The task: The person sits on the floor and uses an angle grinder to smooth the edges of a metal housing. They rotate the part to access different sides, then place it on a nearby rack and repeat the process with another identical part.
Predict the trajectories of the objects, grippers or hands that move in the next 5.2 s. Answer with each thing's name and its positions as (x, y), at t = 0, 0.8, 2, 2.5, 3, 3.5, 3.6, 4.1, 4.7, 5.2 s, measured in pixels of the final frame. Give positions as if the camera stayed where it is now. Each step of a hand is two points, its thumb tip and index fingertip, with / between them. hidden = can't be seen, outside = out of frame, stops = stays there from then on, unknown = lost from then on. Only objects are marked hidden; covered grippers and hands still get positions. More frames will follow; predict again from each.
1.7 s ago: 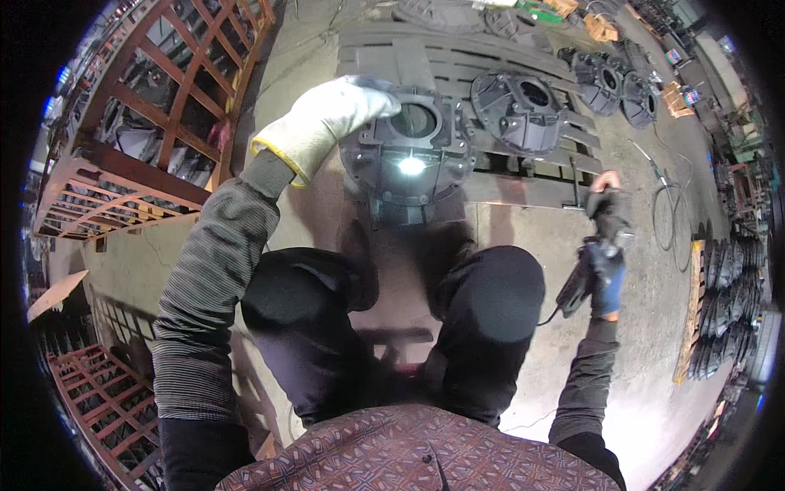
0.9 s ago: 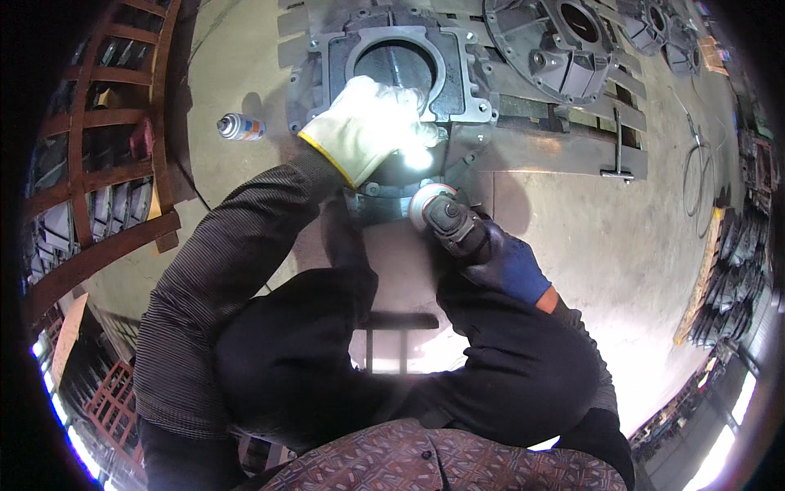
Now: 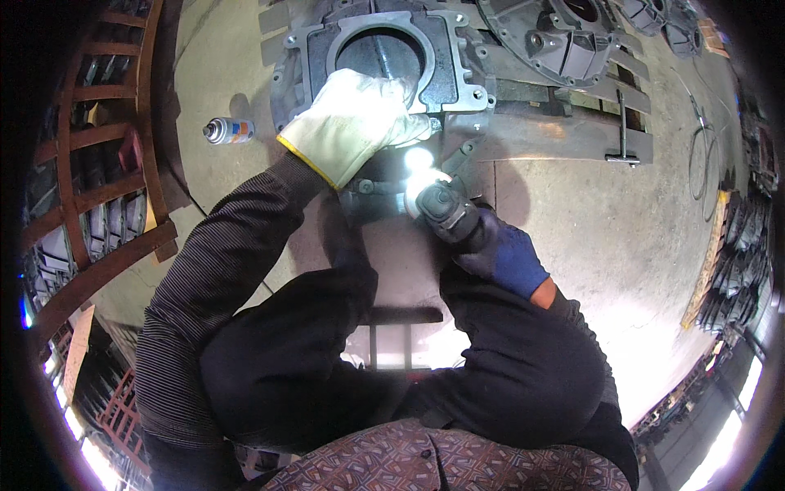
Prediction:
small angle grinder with red disc: (449, 214) (456, 209) (455, 207) (455, 206) (467, 218) (456, 206) (458, 209) (460, 210) (466, 218) (452, 208)
left hand: (390, 124)/(417, 115) (386, 120)/(411, 106) (397, 115)/(417, 98) (400, 114)/(414, 96) (403, 115)/(424, 97) (391, 127)/(390, 110) (390, 125)/(388, 109) (393, 114)/(423, 95) stops
right hand: (459, 259)/(470, 214) (467, 252)/(477, 213) (459, 252)/(479, 210) (460, 252)/(479, 212) (469, 264)/(488, 223) (462, 252)/(481, 212) (462, 254)/(481, 215) (465, 253)/(482, 214) (468, 257)/(485, 215) (460, 250)/(476, 210)

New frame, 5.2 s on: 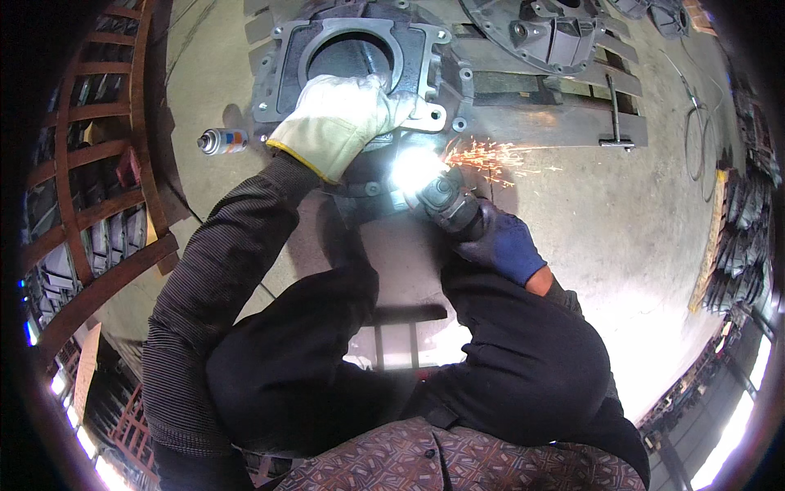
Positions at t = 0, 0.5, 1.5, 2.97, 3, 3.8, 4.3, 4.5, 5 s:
gray cast metal bell housing: (361, 95) (359, 93) (369, 81) (368, 87) (368, 84) (365, 92) (365, 90) (366, 90) (360, 92)
small angle grinder with red disc: (448, 203) (447, 202) (479, 201) (461, 205) (463, 204) (460, 203) (448, 201) (459, 205) (477, 199)
left hand: (377, 114)/(407, 90) (368, 119)/(395, 95) (384, 106)/(410, 94) (389, 118)/(413, 96) (388, 120)/(417, 98) (356, 133)/(360, 118) (370, 121)/(382, 108) (371, 118)/(360, 106) (370, 118)/(395, 99)
right hand: (458, 245)/(472, 203) (460, 244)/(472, 207) (473, 250)/(491, 212) (473, 248)/(482, 213) (473, 248)/(482, 212) (467, 251)/(481, 208) (465, 247)/(471, 205) (468, 252)/(475, 211) (474, 250)/(489, 211)

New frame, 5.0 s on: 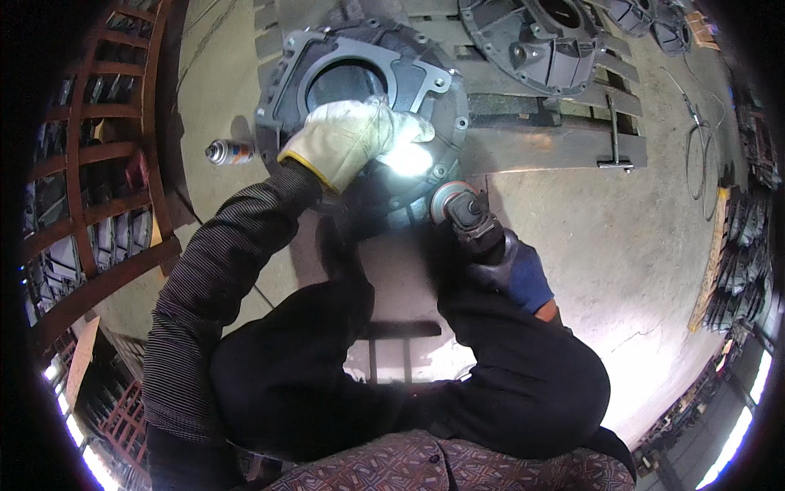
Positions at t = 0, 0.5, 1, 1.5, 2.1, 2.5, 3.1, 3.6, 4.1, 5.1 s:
small angle grinder with red disc: (471, 220) (444, 228) (454, 227) (455, 225) (457, 222) (458, 220) (454, 219) (473, 225) (453, 223) (583, 239)
left hand: (370, 138)/(394, 120) (410, 169)/(422, 127) (386, 149)/(382, 121) (376, 134)/(406, 105) (369, 149)/(379, 124) (365, 158)/(360, 142) (372, 151)/(369, 130) (360, 138)/(361, 123) (365, 153)/(374, 136) (255, 159)/(246, 143)

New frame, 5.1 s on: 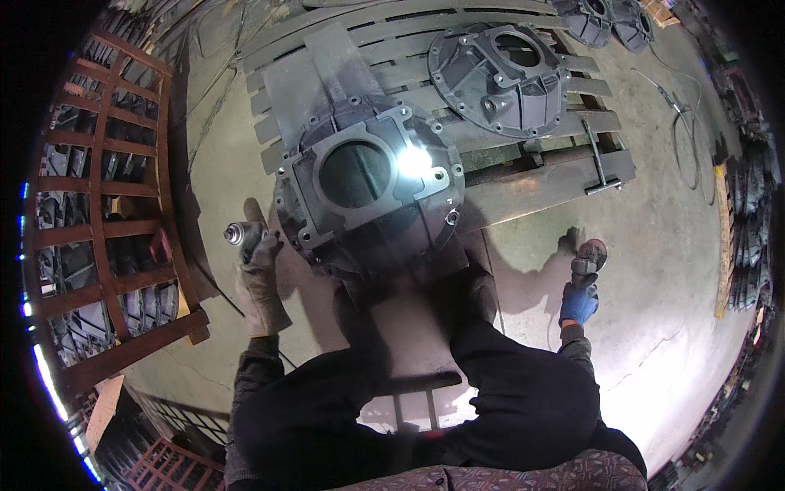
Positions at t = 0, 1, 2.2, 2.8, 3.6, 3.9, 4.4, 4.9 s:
gray cast metal bell housing: (369, 190) (384, 227) (370, 219) (369, 218) (406, 210) (404, 213) (393, 213) (351, 165)
small angle grinder with red disc: (586, 266) (566, 254) stops
left hand: (270, 240)/(259, 226) (302, 244)/(295, 227) (281, 250)/(292, 247) (312, 128)/(320, 116) (295, 253)/(299, 243) (278, 256)/(284, 250) (275, 219)/(284, 207) (268, 245)/(278, 244)
right hand: (569, 284)/(591, 276) (489, 209)/(486, 186) (440, 163)/(464, 148) (469, 237)/(494, 203) (496, 171)/(502, 152) (506, 196)/(504, 185) (501, 176)/(500, 165) (523, 147)/(515, 126)

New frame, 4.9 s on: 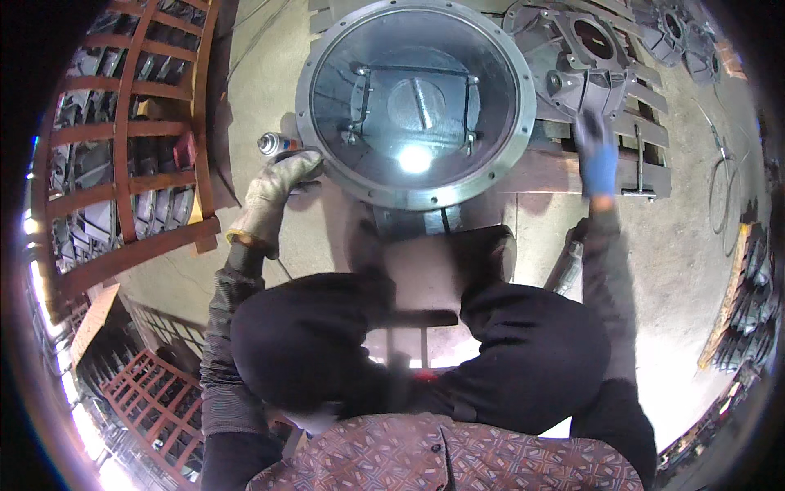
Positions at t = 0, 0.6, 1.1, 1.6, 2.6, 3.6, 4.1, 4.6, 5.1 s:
large gray grinder with thick wheel: hidden hidden (660, 448) (467, 387) (418, 303) (424, 295) (439, 333) outside (607, 319)
left hand: (304, 159)/(315, 160) (252, 231)/(266, 175) (558, 445)/(582, 420) (519, 362)/(549, 346) (479, 277)/(501, 256) (475, 275)/(494, 255) (505, 295)/(521, 280) (642, 462)/(647, 431) (323, 109)/(322, 96)
right hand: (578, 129)/(575, 108) (568, 283)/(579, 279) (656, 402)/(659, 340) (512, 335)/(530, 289) (479, 290)/(458, 269) (478, 283)/(457, 262) (495, 297)/(481, 261) (638, 466)/(619, 451) (588, 303)/(599, 302)

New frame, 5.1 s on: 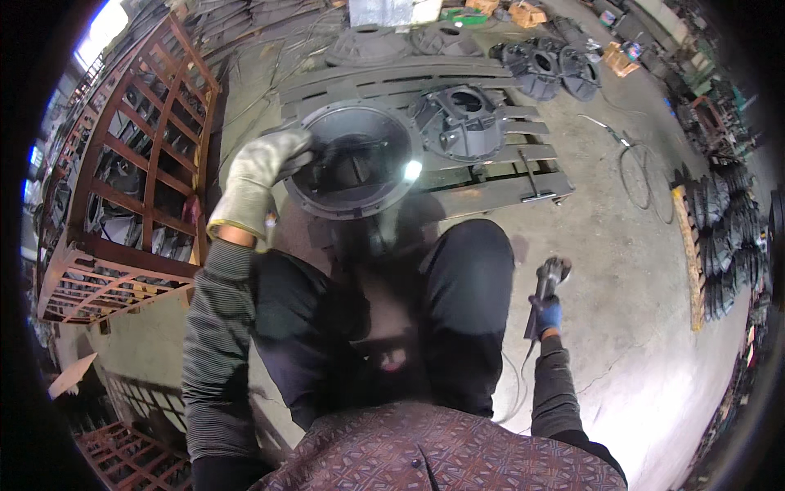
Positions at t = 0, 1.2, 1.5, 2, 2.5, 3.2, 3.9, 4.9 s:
gray cast metal bell housing: (351, 160) (386, 247) (418, 277) (479, 256) (477, 198) (473, 185) (487, 189) (487, 187)
large gray grinder with thick wheel: (546, 292) (499, 321) (499, 321) (499, 321) (499, 321) (499, 321) (499, 321) hidden
metal T-handle wrench: (530, 174) (530, 174) (530, 174) (530, 174) (528, 170) (548, 190) (494, 150) (485, 169)
left hand: (305, 153)/(305, 147) (329, 245)/(329, 252) (344, 263)/(343, 265) (408, 240)/(410, 242) (447, 139)/(445, 151) (459, 126)/(460, 131) (456, 144)/(458, 143) (464, 143)/(463, 145)
right hand: (530, 296)/(542, 295) (443, 206)/(448, 192) (487, 255)/(490, 251) (532, 197)/(535, 199) (535, 186)/(533, 193) (554, 192)/(548, 202) (515, 167)/(507, 155) (481, 193)/(480, 182)

